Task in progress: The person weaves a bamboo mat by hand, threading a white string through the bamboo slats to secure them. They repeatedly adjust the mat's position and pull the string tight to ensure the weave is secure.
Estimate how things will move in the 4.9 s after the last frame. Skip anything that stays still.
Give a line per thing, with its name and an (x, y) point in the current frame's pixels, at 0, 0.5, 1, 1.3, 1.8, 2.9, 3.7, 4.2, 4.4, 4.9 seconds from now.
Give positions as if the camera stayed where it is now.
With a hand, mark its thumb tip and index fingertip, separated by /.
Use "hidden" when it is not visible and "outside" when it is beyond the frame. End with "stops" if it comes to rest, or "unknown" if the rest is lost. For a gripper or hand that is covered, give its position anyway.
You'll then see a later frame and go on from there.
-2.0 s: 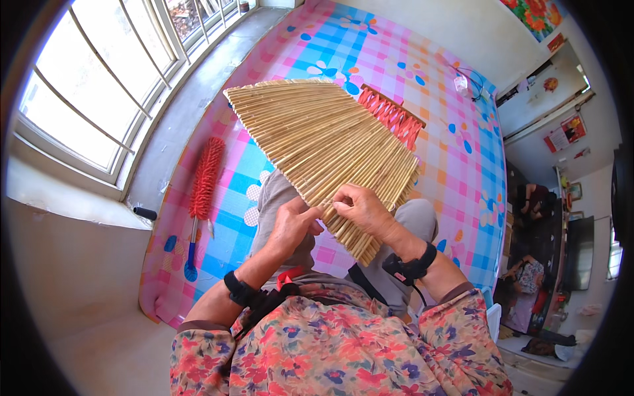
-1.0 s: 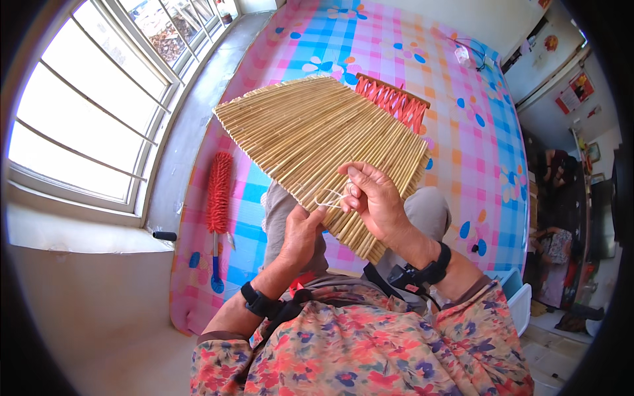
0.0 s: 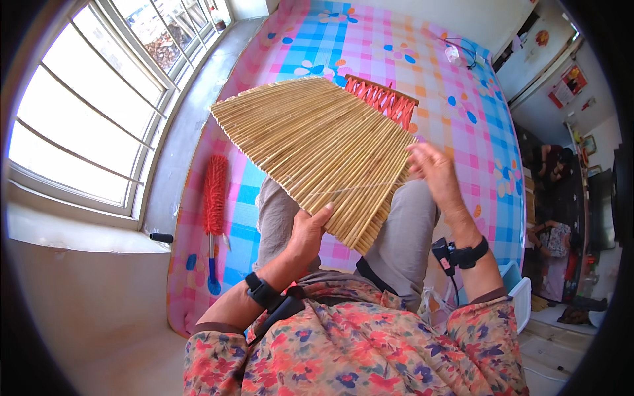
woven bamboo mat: (319, 148) (311, 122) (356, 160) (357, 157) (347, 157) (347, 156) (349, 156) (355, 154) (373, 163) (389, 200)
white string with needle: (371, 184) (365, 197) (326, 218) (314, 219) (299, 219) (299, 219) (303, 219) (344, 231) (359, 235) (393, 245)
left hand: (330, 204)/(331, 194) (296, 192)/(297, 177) (296, 214)/(296, 207) (289, 217)/(287, 213) (279, 218)/(284, 217) (278, 223)/(285, 220) (284, 221)/(288, 224) (293, 227)/(294, 221) (317, 237)/(315, 228) (356, 277)/(354, 248)
right hand: (414, 150)/(406, 149) (358, 177)/(349, 174) (336, 221)/(329, 202) (321, 221)/(319, 212) (311, 229)/(304, 214) (322, 231)/(307, 217) (321, 226)/(309, 217) (328, 233)/(317, 223) (346, 245)/(342, 240) (398, 252)/(391, 239)

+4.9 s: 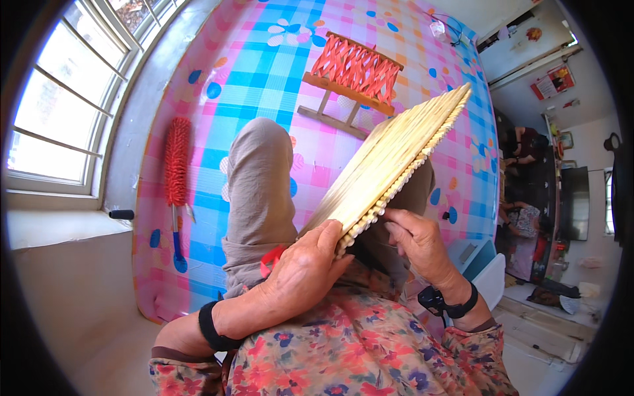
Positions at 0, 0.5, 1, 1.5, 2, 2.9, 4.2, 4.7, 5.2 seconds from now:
white string with needle: (381, 220) (394, 238) (396, 237) (407, 242) (405, 243) (399, 238) (393, 236) (391, 235) (388, 232)
left hand: (343, 256)/(340, 223) (346, 249)/(347, 217) (368, 251)/(364, 211) (361, 254)/(362, 213) (359, 240)/(364, 208) (345, 248)/(359, 205) (345, 239)/(358, 201) (343, 235)/(355, 200) (352, 226)/(354, 208)
right hand: (387, 228)/(379, 213) (392, 215)/(387, 208) (398, 225)/(393, 217) (408, 236)/(403, 231) (412, 238)/(401, 226) (404, 233)/(391, 221) (396, 220)/(389, 217) (389, 215)/(382, 217) (383, 201)/(380, 210)

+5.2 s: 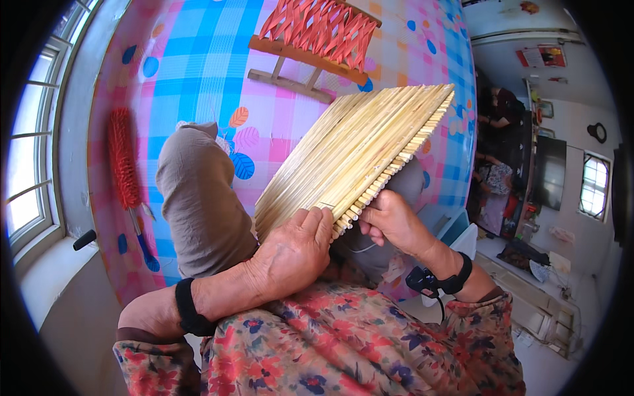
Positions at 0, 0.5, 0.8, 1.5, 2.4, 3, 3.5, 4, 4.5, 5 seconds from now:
woven bamboo mat: (355, 158) (349, 160) (350, 155) (345, 159) (326, 209) (216, 254) (187, 224) (173, 218) (189, 219) (195, 243)
white string with needle: (361, 243) (361, 238) (362, 242) (337, 164) (291, 241) (208, 268) (192, 269) (146, 296) (239, 218) (215, 209)
left hand: (320, 244)/(321, 224) (316, 244)/(325, 215) (318, 238)/(321, 219) (303, 186)/(313, 173) (247, 229)/(226, 227) (189, 300)/(191, 290) (186, 298)/(186, 291) (174, 285)/(172, 274) (175, 280)/(172, 272) (181, 253)/(171, 247)
right hand: (354, 207)/(351, 214) (357, 207)/(349, 208) (352, 202)/(339, 201) (370, 170)/(369, 146) (365, 212)/(365, 191) (282, 309)/(274, 276) (200, 279)/(212, 262) (105, 209)/(133, 227) (320, 24)/(290, 24) (220, 214)/(222, 206)

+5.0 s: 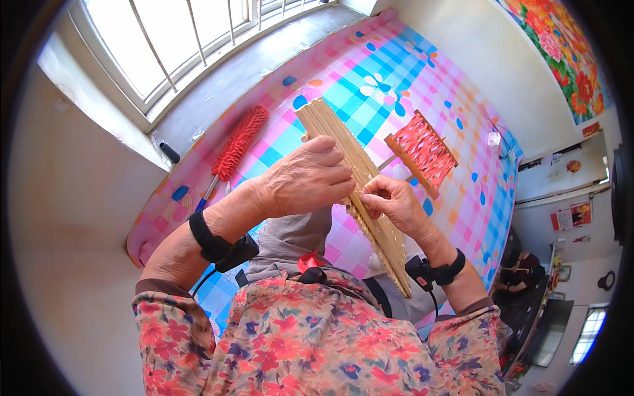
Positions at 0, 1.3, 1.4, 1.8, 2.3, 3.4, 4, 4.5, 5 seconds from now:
woven bamboo mat: (357, 193) (350, 167) (348, 167) (355, 173) (351, 172) (352, 168) (354, 168) (349, 165) (358, 173)
white string with needle: (359, 195) (362, 178) (363, 178) (371, 189) (355, 191) (348, 197) (340, 203) (369, 189) (395, 177)
left hand: (333, 197)/(343, 185) (314, 218)/(336, 208) (313, 219)/(334, 209) (310, 210)/(329, 200) (295, 200)/(309, 192) (304, 212)/(303, 183) (306, 215)/(304, 183) (312, 206)/(316, 182) (388, 169)/(387, 149)
right hand: (362, 197)/(362, 197) (381, 150)/(368, 157) (380, 148)/(368, 156) (396, 155)/(386, 158) (381, 195)/(371, 189) (347, 213)/(340, 210) (354, 214)/(343, 208) (352, 211)/(352, 209) (402, 174)/(398, 169)

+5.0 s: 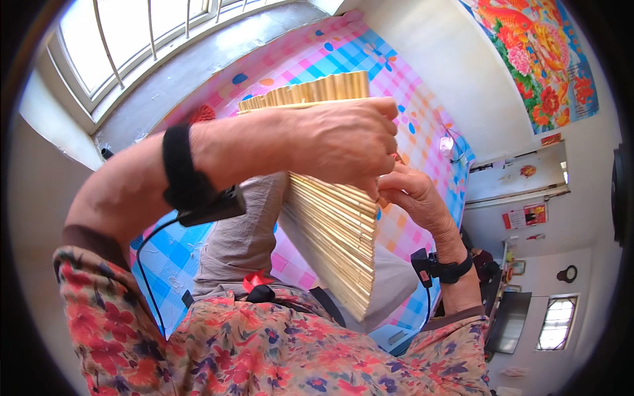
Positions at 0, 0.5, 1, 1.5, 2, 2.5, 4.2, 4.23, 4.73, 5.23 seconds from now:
woven bamboo mat: (329, 198) (342, 211) (337, 208) (334, 207) (328, 204) (328, 204) (324, 207) (323, 207) (324, 201) (324, 196)
white string with needle: (370, 201) (392, 186) (388, 185) (382, 187) (374, 195) hidden hidden hidden hidden hidden
left hand: (365, 194)/(365, 171) (377, 201)/(384, 179) (371, 204)/(378, 179) (365, 207)/(371, 183) (356, 209)/(362, 182) (357, 210)/(356, 186) (369, 200)/(359, 174) (369, 200)/(358, 173) (348, 193)/(351, 173) (324, 196)/(333, 178)
right hand: (376, 196)/(371, 190) (387, 206)/(382, 197) (386, 208)/(377, 198) (378, 207)/(374, 199) (386, 207)/(377, 200) (384, 209)/(374, 201) (382, 202)/(373, 192) (382, 201)/(374, 192) (373, 200)/(364, 190) (346, 204)/(345, 198)

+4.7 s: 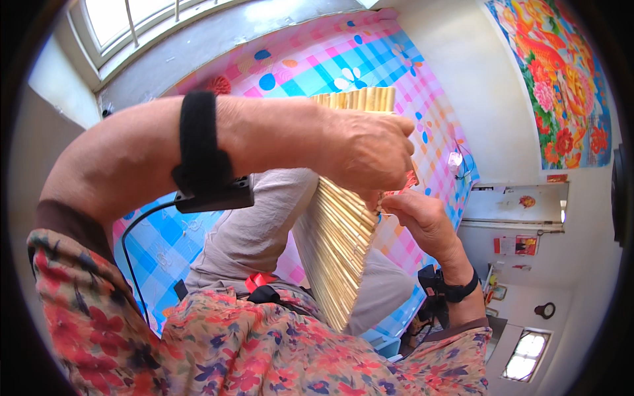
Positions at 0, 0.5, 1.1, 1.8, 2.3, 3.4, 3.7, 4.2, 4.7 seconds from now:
woven bamboo mat: (342, 208) (343, 203) (344, 211) (388, 240) (433, 246) (414, 238) (404, 235) (411, 252) (408, 248)
white string with needle: hidden hidden hidden (365, 241) hidden (374, 241) (366, 264) (366, 275) (367, 285)
left hand: (367, 204)/(375, 184) (342, 203)/(356, 187) (341, 194)/(347, 180) (355, 231)/(375, 218) (424, 224)/(426, 205) (373, 237)/(355, 228) (367, 227)/(347, 219) (367, 264)/(363, 258) (365, 262)/(362, 257)
right hand: (388, 214)/(382, 202) (361, 213)/(361, 206) (345, 205)/(352, 193) (384, 262)/(396, 248) (453, 248)/(469, 234) (366, 248)/(361, 254) (367, 311)/(366, 311) (368, 302)/(381, 287) (363, 306)/(362, 304)

